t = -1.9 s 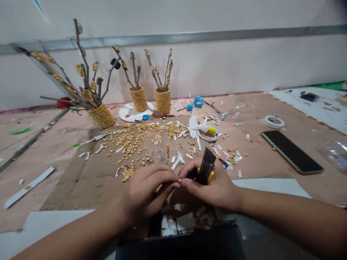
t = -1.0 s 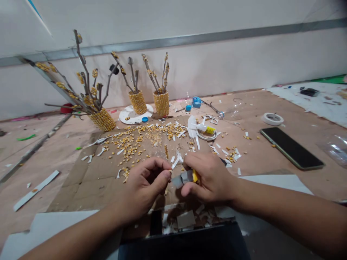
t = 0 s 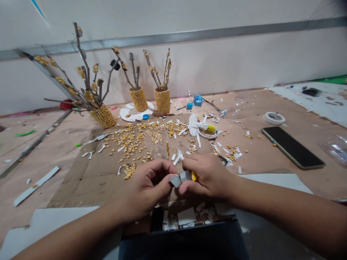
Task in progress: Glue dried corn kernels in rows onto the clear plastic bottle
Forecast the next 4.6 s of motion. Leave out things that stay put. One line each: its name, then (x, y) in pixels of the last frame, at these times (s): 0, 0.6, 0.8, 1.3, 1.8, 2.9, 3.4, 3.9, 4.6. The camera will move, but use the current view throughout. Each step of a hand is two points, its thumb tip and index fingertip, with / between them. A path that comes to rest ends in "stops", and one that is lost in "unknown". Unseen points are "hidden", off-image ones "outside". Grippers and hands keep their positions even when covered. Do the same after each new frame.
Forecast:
yellow utility knife: (191, 176) (205, 186) (207, 191) (212, 152) (203, 152) (206, 158) (206, 159) (205, 166) (206, 164)
clear plastic bottle with kernel row: (159, 147) (159, 147) (159, 147) (159, 147) (157, 148) (162, 149) (164, 154) (165, 157) (166, 157)
dried corn kernel: hidden (177, 175) hidden hidden hidden hidden hidden (180, 161) (181, 162)
left hand: (180, 176)/(176, 179) (183, 174)/(176, 179) (186, 177)/(180, 185) (161, 162)/(141, 163) (158, 142)/(154, 137) (160, 146)/(157, 142) (165, 151)/(160, 144) (167, 153)/(162, 146) (168, 154)/(163, 146)
right hand: (178, 193)/(190, 179) (184, 182)/(180, 176) (184, 185)/(178, 182) (185, 151)/(189, 153) (181, 156)/(180, 156) (184, 157)/(182, 157) (183, 160)/(182, 159) (186, 164)/(182, 164) (188, 166)/(185, 166)

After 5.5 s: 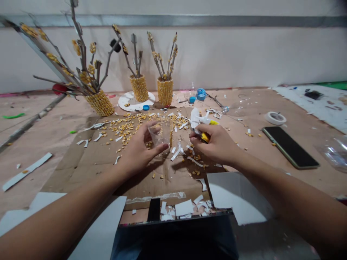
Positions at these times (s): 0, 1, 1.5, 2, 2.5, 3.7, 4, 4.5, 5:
yellow utility knife: (204, 136) (205, 128) (210, 130) (200, 195) (197, 186) (205, 159) (211, 185) (211, 185) (200, 148)
dried corn kernel: hidden hidden hidden (173, 181) hidden (172, 174) hidden hidden hidden
left hand: (169, 146)/(160, 125) (137, 143)/(136, 146) (137, 137)/(134, 141) (178, 180)/(170, 185) (183, 173)/(174, 174) (176, 176)/(170, 178) (185, 176)/(174, 176) (188, 175)/(177, 177) (165, 146)/(145, 117)
right hand: (192, 138)/(194, 142) (194, 130)/(200, 137) (196, 129)/(199, 136) (181, 186)/(177, 183) (183, 179)/(178, 170) (198, 173)/(198, 165) (185, 178)/(175, 173) (185, 181)/(180, 175) (182, 149)/(183, 151)

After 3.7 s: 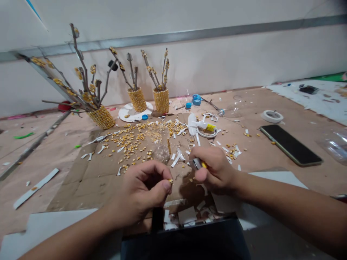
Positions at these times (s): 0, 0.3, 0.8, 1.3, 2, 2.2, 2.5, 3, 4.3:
yellow utility knife: (201, 165) (208, 190) (209, 189) (198, 153) (197, 161) (198, 162) (199, 160) (198, 160) (192, 143)
clear plastic bottle with kernel row: (162, 145) (162, 145) (162, 145) (162, 145) (163, 155) (164, 156) (164, 155) (165, 155) (156, 159)
dried corn kernel: (171, 181) hidden hidden hidden (178, 163) (178, 164) (179, 164) (179, 165) hidden
left hand: (175, 183)/(170, 186) (184, 183)/(174, 183) (187, 182)/(177, 184) (164, 154)/(144, 128) (165, 147)/(162, 141) (167, 148)/(162, 141) (168, 150)/(162, 142) (170, 151)/(163, 143) (162, 161)/(155, 128)
right hand: (193, 179)/(196, 170) (184, 185)/(173, 181) (184, 187)/(178, 182) (181, 155)/(182, 157) (182, 165)/(180, 165) (182, 165)/(181, 165) (181, 165)/(184, 167) (181, 165)/(185, 168) (188, 145)/(188, 140)

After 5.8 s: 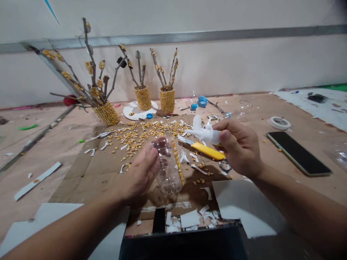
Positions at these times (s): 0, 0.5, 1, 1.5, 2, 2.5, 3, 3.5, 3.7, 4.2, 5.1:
clear plastic bottle with kernel row: (169, 166) (179, 167) (185, 177) (188, 180) stops
white glue bottle with yellow label: (213, 136) (221, 147) (229, 148) (228, 149) (227, 151) (227, 151) (229, 151) (229, 152) (230, 151) (232, 148) (230, 151)
left hand: (157, 148)/(165, 142) (178, 165)/(171, 145) (186, 178)/(175, 155) (188, 187)/(177, 159) (189, 189)/(177, 160) (190, 190)/(177, 161) (190, 191)/(177, 161) (189, 191)/(177, 161) (190, 190)/(177, 161) (189, 191)/(177, 161) (188, 193)/(177, 161)
right hand: (219, 133)/(210, 136) (219, 138)/(218, 147) (232, 148)/(217, 144) (227, 148)/(216, 143) (224, 155)/(216, 146) (224, 158)/(217, 149) (225, 160)/(219, 150) (225, 163)/(218, 151) (228, 160)/(219, 149) (235, 149)/(218, 145) (229, 157)/(219, 148)

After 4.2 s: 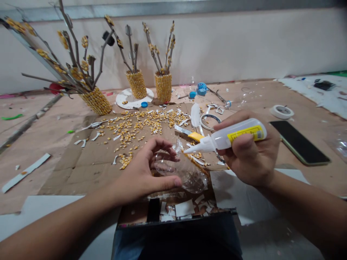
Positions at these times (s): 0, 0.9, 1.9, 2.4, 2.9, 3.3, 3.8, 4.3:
clear plastic bottle with kernel row: (182, 170) (182, 170) (182, 171) (178, 168) (174, 159) (172, 161) (168, 150) (165, 153)
white glue bottle with yellow label: (233, 136) (231, 139) (231, 141) (238, 133) (234, 134) (213, 131) (173, 85) (158, 133)
white foam sheet: (249, 200) (249, 200) (249, 200) (249, 200) (249, 200) (267, 211) hidden hidden
left hand: (183, 183)/(171, 152) (182, 185)/(171, 152) (183, 186)/(171, 151) (182, 180)/(168, 149) (180, 171)/(164, 147) (179, 172)/(164, 143) (175, 161)/(157, 141) (172, 163)/(161, 136)
right hand: (236, 137)/(216, 133) (229, 146)/(217, 136) (224, 151)/(219, 141) (241, 124)/(226, 132) (227, 124)/(223, 130) (188, 127)/(214, 139) (146, 59)/(179, 91) (127, 105)/(162, 130)

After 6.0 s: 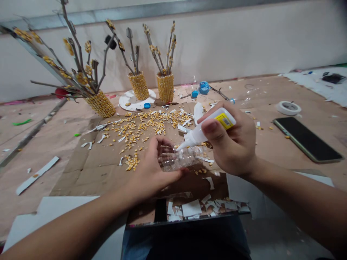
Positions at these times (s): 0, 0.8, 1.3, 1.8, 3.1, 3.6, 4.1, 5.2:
white glue bottle with yellow label: (210, 126) (209, 128) (208, 129) (216, 126) (218, 133) (218, 135) (215, 133) (214, 135)
right hand: (201, 121)/(206, 131) (197, 125)/(210, 133) (197, 129)/(211, 135) (203, 116)/(210, 127) (206, 140)/(207, 136) (192, 138)/(201, 139) (188, 144)/(202, 137) (193, 151)/(204, 137)

